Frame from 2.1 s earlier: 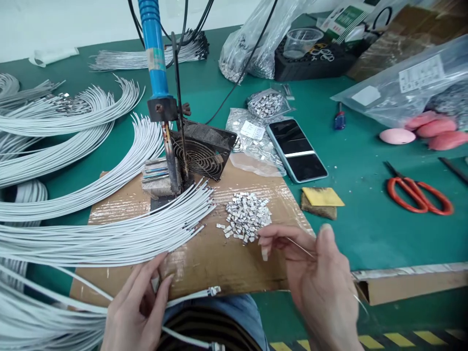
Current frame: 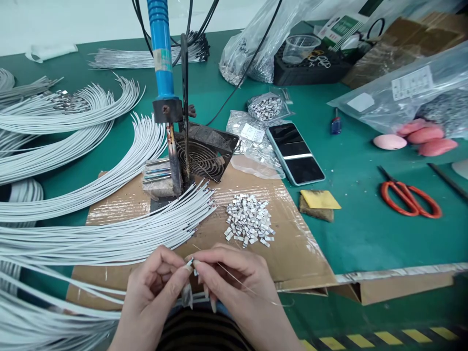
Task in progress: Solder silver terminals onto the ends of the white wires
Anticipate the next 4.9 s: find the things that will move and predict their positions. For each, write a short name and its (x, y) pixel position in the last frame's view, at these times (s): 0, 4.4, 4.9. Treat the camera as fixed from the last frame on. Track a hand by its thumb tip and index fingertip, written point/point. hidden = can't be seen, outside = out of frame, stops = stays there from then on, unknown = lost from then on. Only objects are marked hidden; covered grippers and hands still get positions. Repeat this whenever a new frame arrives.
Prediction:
small bunch of white wires: (121, 305) (130, 305) (134, 308)
left hand: (194, 263)/(185, 280) (154, 271)/(171, 265) (156, 273)/(169, 271)

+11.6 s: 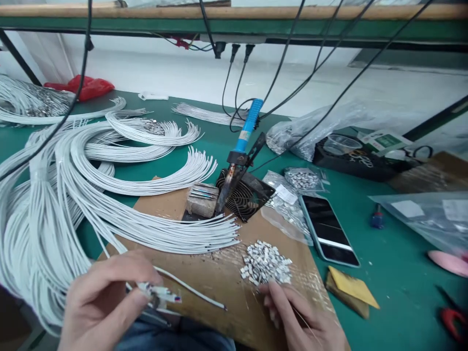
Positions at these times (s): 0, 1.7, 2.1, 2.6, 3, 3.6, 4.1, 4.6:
red-handled scissors: (455, 320) hidden (222, 314) (228, 318) (242, 330) (255, 343) (250, 336) (253, 347)
small bunch of white wires: (121, 278) (145, 305) (146, 309) (144, 310) (143, 310) (148, 313) (149, 309) (148, 314)
thin solder wire: (301, 315) hidden (210, 288) (212, 289) (218, 294) (224, 298) (220, 293) (221, 302)
left hand: (164, 272)/(167, 273) (189, 284)/(182, 300) (192, 294)/(180, 316) (196, 301)/(183, 327) (189, 316)/(187, 329) (189, 318)/(201, 322) (192, 313)/(200, 325) (193, 322)/(202, 334)

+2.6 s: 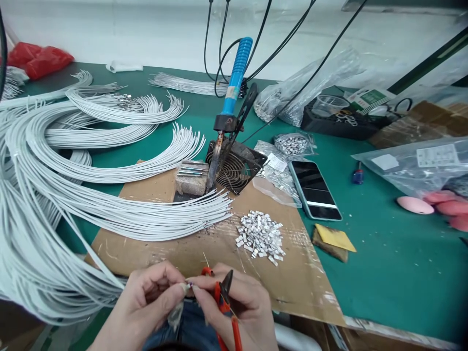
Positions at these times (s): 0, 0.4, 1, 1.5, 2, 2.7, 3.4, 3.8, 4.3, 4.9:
red-handled scissors: (224, 304) (241, 315) (257, 327) (250, 316) (254, 324) (246, 321) (235, 299) (226, 305) (227, 311) (226, 313)
small bunch of white wires: (139, 300) (139, 299) (144, 302) (145, 297) (144, 302) (151, 298) (148, 293) (147, 296) (146, 298) (145, 299)
thin solder wire: (208, 266) (215, 270) (221, 272) (217, 267) (219, 275) (228, 277) (247, 307) (241, 314) (241, 316) (240, 319)
left hand: (192, 282)/(183, 305) (189, 293)/(188, 304) (188, 294)/(200, 297) (191, 290)/(200, 300) (193, 299)/(203, 308) (207, 281)/(206, 313) (202, 269)/(199, 298) (202, 276)/(197, 307) (204, 280)/(196, 314) (204, 284)/(196, 317)
right hand: (194, 285)/(184, 286) (201, 291)/(190, 297) (209, 293)/(197, 298) (203, 288)/(195, 296) (209, 295)/(200, 311) (214, 284)/(205, 286) (218, 286)/(237, 313) (226, 296)/(237, 320) (225, 297)/(237, 325) (225, 295)/(234, 327)

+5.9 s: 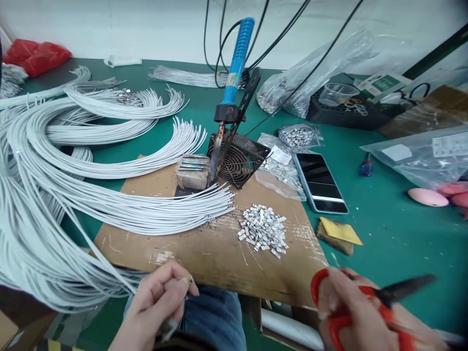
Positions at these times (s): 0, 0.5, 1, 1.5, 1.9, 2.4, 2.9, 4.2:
red-handled scissors: (369, 304) (229, 302) (226, 305) (226, 309) (224, 306) (223, 300) (222, 296) (266, 288)
thin solder wire: (240, 306) (238, 299) (240, 309) (241, 312) (239, 311) (237, 304) (234, 298) (242, 259)
left hand: (193, 270)/(194, 295) (201, 275)/(198, 299) (201, 276)/(198, 305) (203, 278)/(199, 311) (199, 278)/(195, 309) (186, 269)/(190, 295) (191, 265)/(193, 287) (184, 258)/(188, 272)
right hand: (307, 265)/(318, 307) (221, 283)/(240, 316) (222, 289)/(239, 320) (227, 295)/(242, 322) (221, 289)/(234, 319) unknown

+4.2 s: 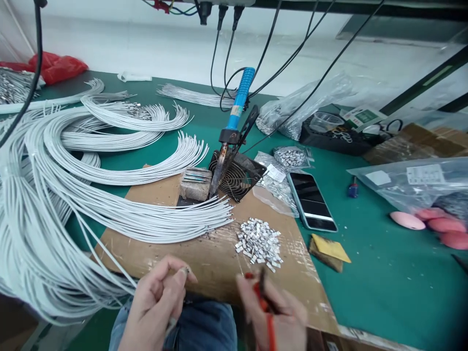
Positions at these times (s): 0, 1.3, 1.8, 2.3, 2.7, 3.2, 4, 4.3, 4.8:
red-handled scissors: (263, 300) hidden (435, 281) stops
small bunch of white wires: (140, 292) (148, 279) (166, 268) (161, 269) (164, 267) (167, 266) (159, 258) (159, 250) (163, 243)
thin solder wire: (241, 270) hidden (259, 289) (241, 276) (232, 277) (223, 256) (255, 263) (269, 266) (250, 247)
small silver terminal: hidden hidden hidden hidden hidden hidden (239, 244) (231, 236) (214, 230)
left hand: (189, 263)/(191, 280) (204, 260)/(191, 278) (215, 250)/(196, 271) (209, 257)/(199, 276) (213, 250)/(203, 268) (221, 251)/(204, 272) (204, 232)/(198, 239) (214, 234)/(202, 240) (213, 233)/(204, 240)

